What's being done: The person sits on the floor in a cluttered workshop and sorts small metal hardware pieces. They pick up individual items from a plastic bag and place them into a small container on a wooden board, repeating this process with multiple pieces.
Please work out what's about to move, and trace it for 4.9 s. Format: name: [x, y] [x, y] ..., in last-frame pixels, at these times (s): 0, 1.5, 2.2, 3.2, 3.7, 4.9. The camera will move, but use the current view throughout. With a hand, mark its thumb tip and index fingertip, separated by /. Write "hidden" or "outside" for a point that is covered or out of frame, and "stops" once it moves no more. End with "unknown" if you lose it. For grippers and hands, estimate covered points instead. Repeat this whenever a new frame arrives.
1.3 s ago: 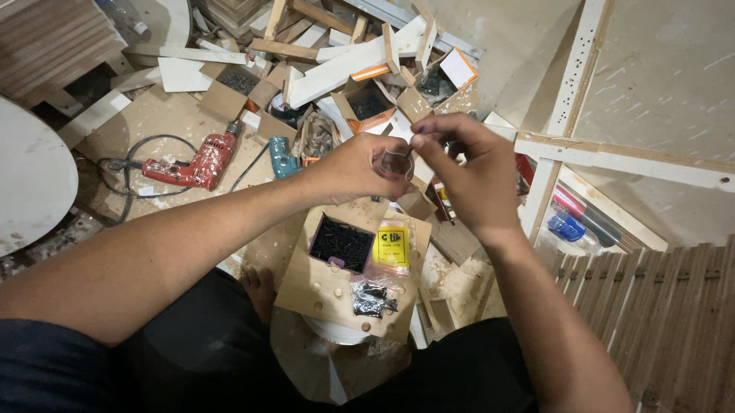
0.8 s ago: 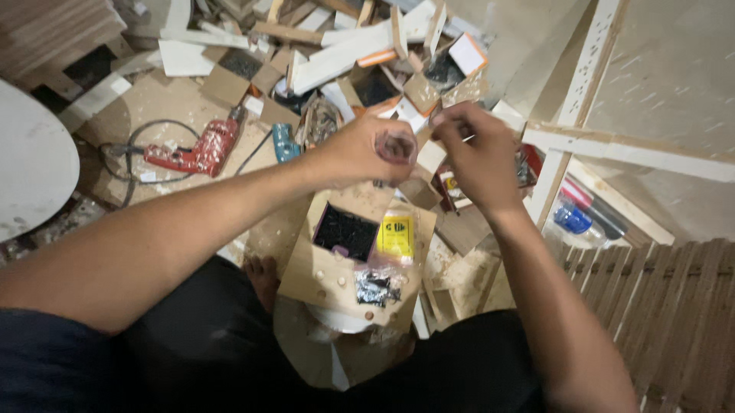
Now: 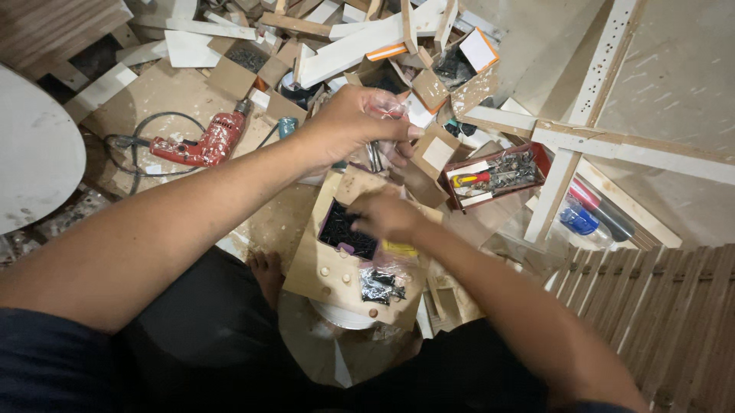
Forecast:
small clear zip bag with screws: [382, 128] [405, 146] [397, 140] [382, 137] [388, 144] [409, 177]
left hand: [421, 138]/[411, 134] [430, 170]/[431, 152] [431, 162]/[425, 150] [417, 159]/[407, 151] [417, 164]/[412, 157] [427, 209]/[433, 196]
right hand: [352, 224]/[346, 212] [460, 116]/[475, 95] [409, 161]/[406, 165] [350, 232]/[350, 225] [345, 230]/[346, 222] [429, 177]/[410, 156]

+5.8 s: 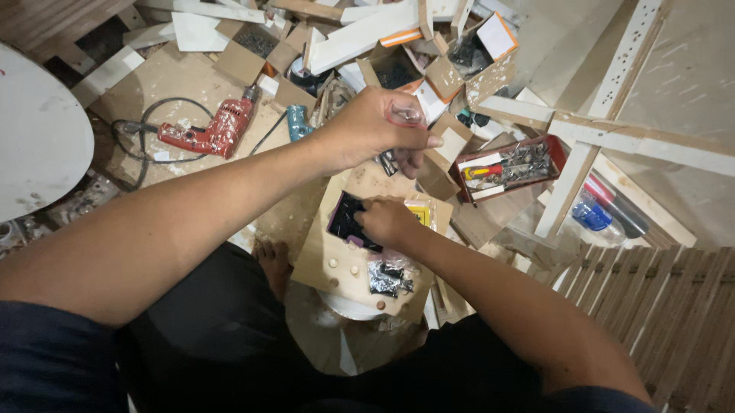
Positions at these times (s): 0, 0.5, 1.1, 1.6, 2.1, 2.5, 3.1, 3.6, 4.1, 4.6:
small clear zip bag with screws: [401, 126] [396, 125] [422, 149] [398, 128] [394, 123] [393, 120] [411, 140] [412, 145] [414, 147] [417, 162]
left hand: [440, 146]/[423, 144] [430, 145]/[420, 137] [442, 177]/[449, 161] [427, 149]/[426, 140] [419, 146]/[418, 139] [424, 143]/[414, 135] [431, 166]/[433, 155] [428, 167]/[433, 154] [433, 178]/[437, 161] [449, 115]/[451, 132]
right hand: [365, 230]/[364, 222] [409, 161]/[416, 166] [470, 116]/[470, 108] [371, 236]/[377, 219] [376, 229]/[377, 224] [391, 190]/[396, 185] [471, 127]/[457, 114] [449, 132]/[448, 117] [439, 140]/[438, 117] [449, 147]/[451, 132]

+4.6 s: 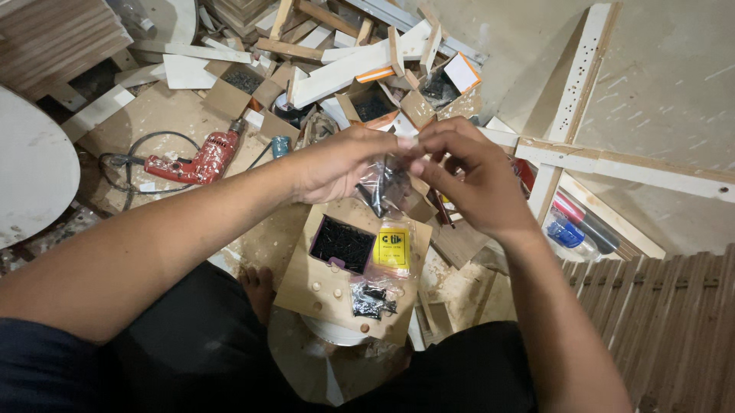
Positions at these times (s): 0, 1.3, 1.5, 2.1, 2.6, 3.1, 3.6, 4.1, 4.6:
small clear zip bag with screws: [384, 181] [430, 139] [431, 139] [429, 154] [429, 160] [425, 162] [431, 153] [434, 152] [431, 145]
left hand: [409, 139]/[415, 155] [412, 168]/[420, 156] [413, 165]/[422, 155] [415, 163]/[431, 164] [414, 169]/[428, 173] [416, 150]/[431, 163] [402, 166]/[428, 156] [394, 171]/[430, 153] [412, 161]/[430, 152]
right hand: [410, 167]/[411, 154] [427, 140]/[449, 123] [430, 143]/[453, 120] [430, 143]/[443, 119] [424, 152]/[442, 108] [422, 149]/[441, 107] [428, 142]/[448, 99] [433, 142]/[456, 101] [445, 137]/[460, 100]

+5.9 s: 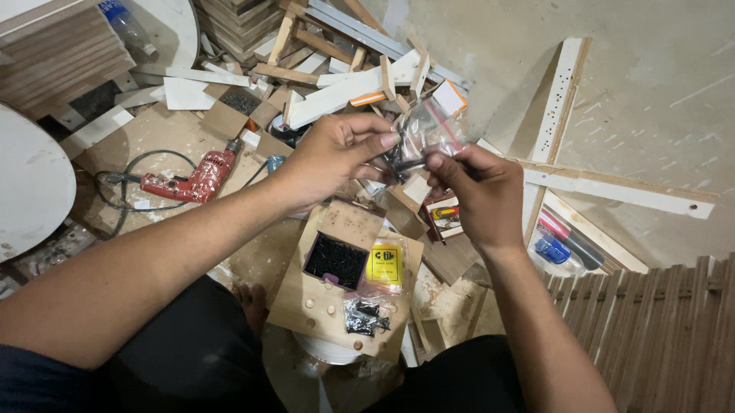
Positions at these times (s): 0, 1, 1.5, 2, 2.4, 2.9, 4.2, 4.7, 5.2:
small clear zip bag with screws: [420, 140] [409, 156] [412, 145] [403, 184] [397, 198] [397, 196] [426, 159] [416, 162] [412, 161]
left hand: [391, 139]/[402, 135] [414, 167]/[423, 160] [423, 169]/[420, 162] [417, 204]/[418, 199] [415, 215]/[416, 217] [413, 219]/[420, 200] [405, 147]/[416, 136] [403, 152]/[410, 136] [405, 161]/[408, 145]
right hand: [431, 159]/[432, 156] [422, 154]/[440, 136] [444, 148]/[440, 150] [424, 184]/[424, 180] [415, 185]/[411, 165] [409, 191]/[409, 175] [441, 158]/[446, 145] [431, 165]/[428, 158] [425, 172]/[424, 163]

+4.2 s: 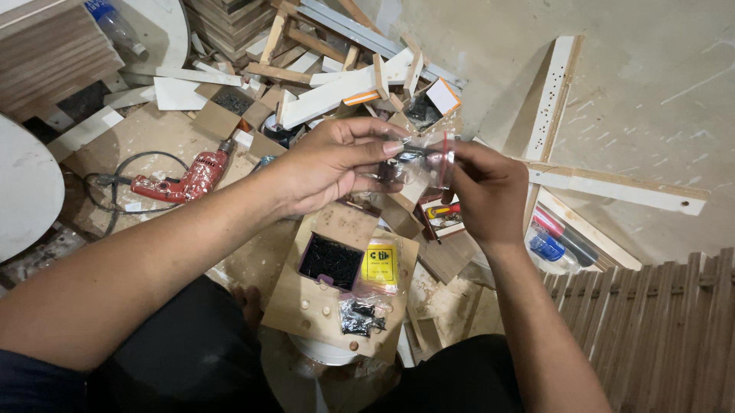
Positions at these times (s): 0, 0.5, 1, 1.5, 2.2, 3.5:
small clear zip bag with screws: [418, 161] [408, 164] [404, 162] [403, 175] [390, 199] [422, 167]
left hand: [397, 149]/[408, 137] [395, 153]/[402, 138] [397, 163]/[401, 147] [400, 163]/[404, 151] [400, 180]/[403, 176] [402, 160]/[417, 154]
right hand: [434, 159]/[438, 147] [424, 167]/[421, 160] [417, 174]/[417, 164] [420, 179]/[421, 171] [411, 205]/[404, 196] [448, 161]/[443, 147]

